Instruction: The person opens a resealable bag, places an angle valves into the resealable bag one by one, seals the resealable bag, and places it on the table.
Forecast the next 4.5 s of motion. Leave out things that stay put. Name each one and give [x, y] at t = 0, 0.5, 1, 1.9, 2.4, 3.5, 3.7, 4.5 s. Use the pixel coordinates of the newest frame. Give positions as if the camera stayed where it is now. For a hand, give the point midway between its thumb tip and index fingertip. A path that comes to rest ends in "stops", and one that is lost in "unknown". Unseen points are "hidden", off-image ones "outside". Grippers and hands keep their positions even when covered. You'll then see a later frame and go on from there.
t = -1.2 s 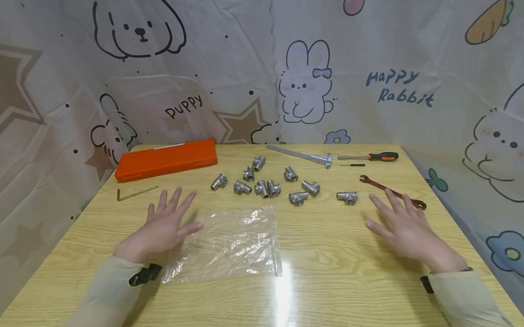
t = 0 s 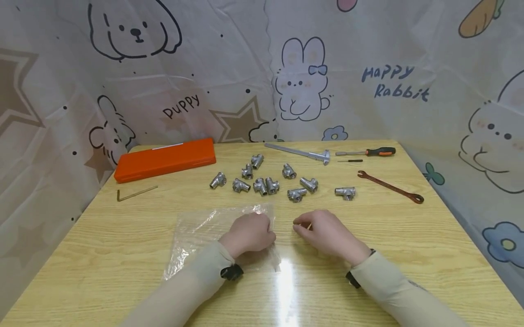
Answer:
clear resealable plastic bag: [223, 239] [247, 231] [252, 234] [255, 231] [254, 224] [250, 223] [248, 230] [255, 226]
left hand: [267, 235] [276, 217] [256, 217] [254, 201] [233, 198] [233, 202] [226, 213] [259, 217]
right hand: [292, 224] [271, 210] [275, 212] [277, 216] [285, 207] stops

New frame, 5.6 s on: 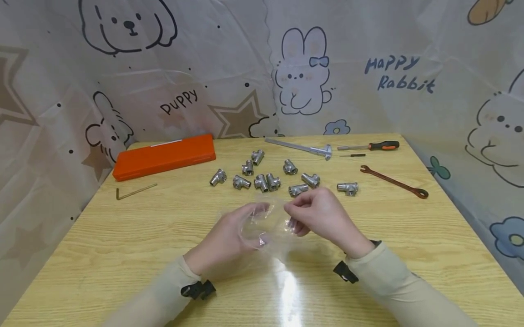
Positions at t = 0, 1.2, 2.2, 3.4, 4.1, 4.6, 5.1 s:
clear resealable plastic bag: [258, 232] [245, 240] [240, 242] stops
chrome angle valve: [219, 177] [219, 177] hidden [249, 157] [266, 222] [259, 228] [257, 234]
left hand: [269, 221] [256, 230] [253, 231] [255, 227] [259, 227] stops
right hand: [284, 212] [292, 197] [210, 179] [247, 169] [268, 223] [260, 230] [258, 235]

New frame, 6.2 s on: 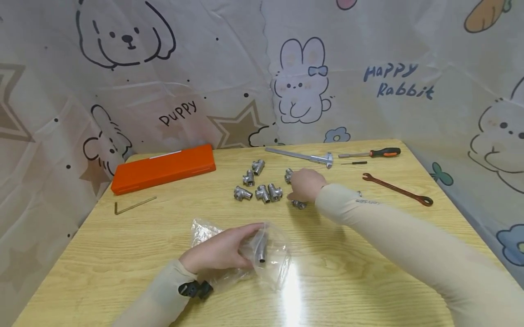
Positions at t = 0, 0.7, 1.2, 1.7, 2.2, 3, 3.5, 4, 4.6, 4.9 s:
chrome angle valve: [299, 203] [310, 212] [299, 218] [275, 247] [264, 245] [271, 249] stops
right hand: [292, 195] [303, 207] [296, 217] [274, 246] [261, 241] [271, 253] [288, 236] [311, 192] [311, 190] [301, 189]

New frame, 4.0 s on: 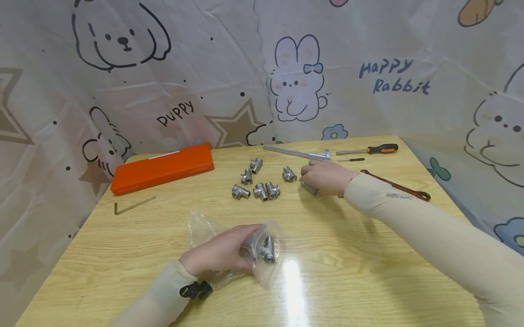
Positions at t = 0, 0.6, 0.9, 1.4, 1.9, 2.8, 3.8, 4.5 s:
chrome angle valve: [309, 188] [303, 184] [301, 182] [290, 231] [260, 241] [264, 241] [259, 240] hidden
right hand: [308, 189] [308, 187] [298, 187] [290, 230] [259, 242] [264, 243] [261, 243] [277, 224]

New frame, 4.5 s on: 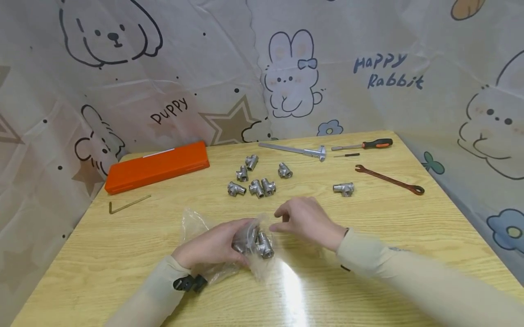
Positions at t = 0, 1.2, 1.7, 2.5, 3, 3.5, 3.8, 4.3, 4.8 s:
chrome angle valve: [343, 189] [347, 190] [356, 194] [293, 227] [254, 240] [249, 240] [242, 242] hidden hidden
right hand: [273, 221] [342, 190] [353, 196] [292, 228] [251, 240] [249, 242] [245, 245] [265, 230] [296, 164]

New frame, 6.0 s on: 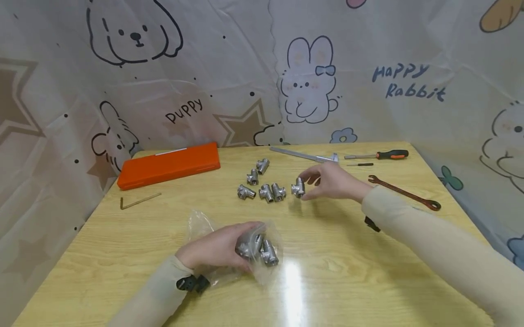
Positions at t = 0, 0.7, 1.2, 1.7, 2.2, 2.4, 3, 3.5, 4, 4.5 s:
chrome angle valve: [298, 188] [264, 249] [249, 248] [257, 251] hidden hidden hidden hidden hidden hidden
chrome angle valve: [266, 193] [266, 193] [266, 193] [266, 193] [266, 193] [266, 193] [265, 193] [274, 192] [283, 240] [248, 243]
right hand: [299, 190] [268, 250] [252, 253] [260, 251] [278, 196] [273, 190] [265, 194] [273, 195] [283, 241] [247, 246]

